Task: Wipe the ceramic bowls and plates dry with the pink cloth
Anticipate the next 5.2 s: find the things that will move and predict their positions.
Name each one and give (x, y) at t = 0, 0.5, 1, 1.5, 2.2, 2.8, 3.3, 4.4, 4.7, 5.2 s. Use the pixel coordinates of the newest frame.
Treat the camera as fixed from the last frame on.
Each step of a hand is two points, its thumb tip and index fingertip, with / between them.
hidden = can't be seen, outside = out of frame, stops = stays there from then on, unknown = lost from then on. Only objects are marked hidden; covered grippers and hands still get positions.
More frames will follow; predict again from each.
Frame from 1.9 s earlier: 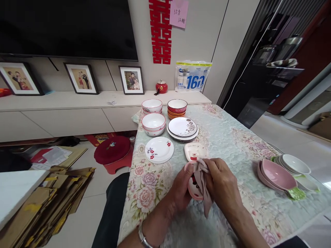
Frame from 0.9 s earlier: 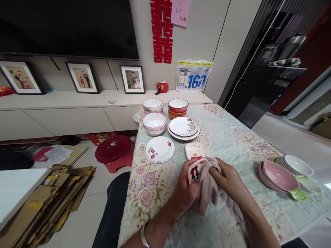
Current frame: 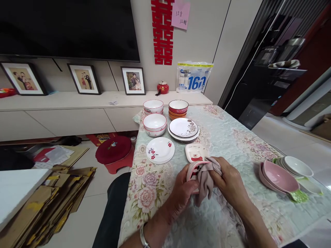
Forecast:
small pink square bowl: (197, 175) (196, 174) (195, 172) (196, 171) (192, 174) (194, 178) (193, 174) (189, 171) (194, 171) (209, 175)
pink cloth: (206, 178) (205, 179) (202, 176) (204, 179) (201, 181) (199, 175) (195, 181) (189, 177) (208, 209) (224, 197)
left hand: (202, 182)/(204, 168) (202, 184)/(203, 168) (196, 183)/(198, 170) (201, 180)/(199, 170) (191, 163)/(198, 160) (188, 161)/(203, 162) (183, 160)/(202, 162) (180, 157)/(200, 161) (182, 159)/(204, 162) (199, 169)/(206, 166)
right hand: (210, 167)/(206, 162) (207, 170)/(205, 165) (205, 165)/(204, 163) (208, 165)/(206, 162) (203, 166)/(203, 168) (202, 172)/(199, 166) (195, 182)/(189, 186) (193, 187)/(185, 183) (197, 185)/(192, 184) (220, 159)/(213, 161)

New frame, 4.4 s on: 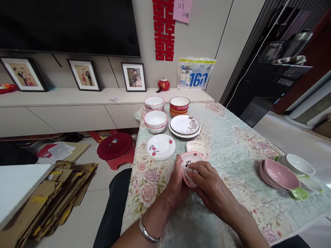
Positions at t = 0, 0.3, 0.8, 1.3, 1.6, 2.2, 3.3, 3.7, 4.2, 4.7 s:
small pink square bowl: (190, 167) (195, 168) (210, 172) (210, 173) (203, 174) (203, 175) (209, 172) (213, 173) (207, 177) (204, 177)
pink cloth: (190, 174) (209, 204) (224, 193) (222, 166) (213, 169) (206, 164) (218, 188) (223, 192) (217, 199) (208, 170)
left hand: (181, 153)/(201, 158) (183, 155)/(205, 159) (200, 165)/(207, 162) (205, 174)/(208, 175) (204, 172)/(207, 174) (210, 179)/(210, 181) (207, 177)/(209, 180) (209, 180)/(210, 177) (208, 178)/(206, 181) (210, 180)/(208, 182)
right hand: (193, 183)/(185, 179) (198, 181)/(193, 181) (221, 156)/(214, 158) (220, 158)/(219, 156) (210, 164)/(209, 157) (202, 168)/(197, 163) (217, 157)/(211, 152) (224, 156)/(217, 158) (211, 164)/(207, 160) (212, 166)/(204, 159)

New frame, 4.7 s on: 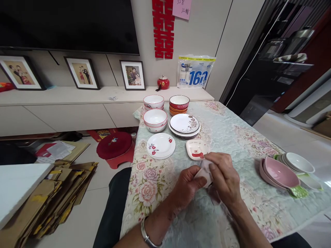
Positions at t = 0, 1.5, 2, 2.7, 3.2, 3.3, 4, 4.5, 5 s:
small pink square bowl: (204, 176) (207, 176) (199, 171) (204, 171) (204, 171) (206, 170) (200, 172) (206, 172) (199, 167)
pink cloth: (208, 169) (218, 199) (206, 160) (214, 196) (217, 191) (219, 192) (216, 208) (216, 195) (201, 165)
left hand: (210, 179)/(208, 181) (206, 174)/(204, 177) (208, 174)/(210, 173) (204, 171)/(206, 170) (204, 172)/(204, 172) (203, 172)/(204, 171) (208, 175)/(206, 178) (206, 172)/(204, 173) (204, 171)/(206, 170)
right hand: (212, 165)/(204, 158) (217, 158)/(212, 162) (203, 169)/(195, 160) (214, 161)/(209, 153) (214, 160)/(208, 151) (215, 160)/(210, 151) (206, 171)/(196, 159) (218, 159)/(210, 152) (204, 170)/(198, 157)

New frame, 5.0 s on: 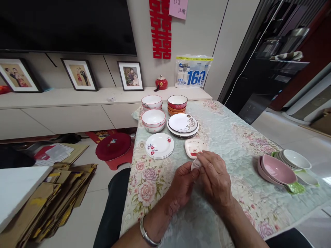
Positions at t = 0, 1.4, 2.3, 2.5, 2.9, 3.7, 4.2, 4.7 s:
small pink square bowl: (197, 166) (196, 166) (198, 164) (200, 170) (203, 173) (208, 172) (203, 178) (203, 173)
pink cloth: (199, 163) (207, 191) (198, 173) (213, 196) (216, 198) (220, 188) (214, 197) (215, 196)
left hand: (202, 169)/(204, 168) (193, 161)/(197, 156) (198, 165)/(201, 163) (203, 171)/(203, 173) (208, 174)/(205, 179) (207, 174)/(204, 176) (205, 174)/(204, 178) (202, 171)/(203, 173)
right hand: (202, 168)/(196, 156) (203, 164)/(200, 163) (201, 169)/(198, 170) (207, 164)/(204, 165) (211, 163)/(208, 164) (217, 156)/(213, 159) (207, 165)/(201, 163) (210, 162)/(208, 162)

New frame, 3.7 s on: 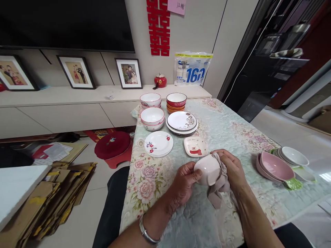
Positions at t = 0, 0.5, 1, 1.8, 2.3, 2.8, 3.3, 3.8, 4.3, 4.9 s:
small pink square bowl: (207, 169) (202, 175) (202, 170) (200, 171) (205, 170) (202, 176) (204, 173) (203, 168) (197, 170) (197, 166)
pink cloth: (219, 185) (213, 194) (214, 193) (213, 193) (217, 187) (212, 197) (216, 194) (217, 188) (213, 197) (212, 197)
left hand: (206, 171)/(203, 173) (204, 171)/(203, 176) (201, 168)/(202, 171) (205, 172)/(204, 174) (203, 170)/(203, 170) (207, 174)/(210, 175) (205, 171)/(205, 172) (201, 167)/(201, 167) (201, 166)/(201, 165) (198, 164)/(200, 164)
right hand: (216, 154)/(212, 156) (206, 163)/(200, 161) (209, 159)/(207, 159) (206, 164)/(203, 165) (214, 155)/(210, 158) (205, 168)/(195, 164) (211, 160)/(203, 156) (214, 154)/(208, 153) (203, 162)/(196, 153) (203, 164)/(199, 165)

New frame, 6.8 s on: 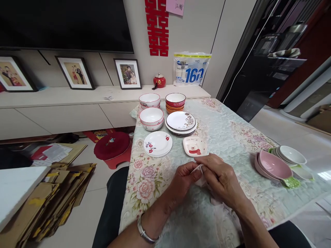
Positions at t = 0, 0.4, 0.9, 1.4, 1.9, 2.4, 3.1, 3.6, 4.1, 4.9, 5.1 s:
small pink square bowl: (200, 173) (201, 169) (199, 167) (203, 173) (203, 170) (196, 167) (198, 165) (203, 170) (203, 173) (202, 168) (197, 167)
pink cloth: (212, 196) (216, 186) (215, 186) (219, 188) (219, 188) (210, 197) (210, 193) (218, 189) (215, 193) (214, 188) (205, 189)
left hand: (203, 171)/(204, 175) (199, 166)/(200, 169) (197, 165)/(198, 166) (201, 168)/(200, 174) (200, 166)/(200, 170) (199, 165)/(200, 167) (197, 163)/(198, 163) (201, 168)/(202, 171) (202, 169)/(201, 176) (199, 165)/(198, 169) (197, 163)/(198, 166)
right hand: (206, 166)/(194, 158) (210, 158)/(202, 153) (207, 156)/(201, 148) (211, 158)/(204, 153) (211, 157)/(204, 152) (201, 165)/(193, 153) (205, 161)/(201, 146) (214, 159)/(205, 149) (210, 163)/(199, 151) (213, 157)/(203, 151) (205, 162)/(198, 150)

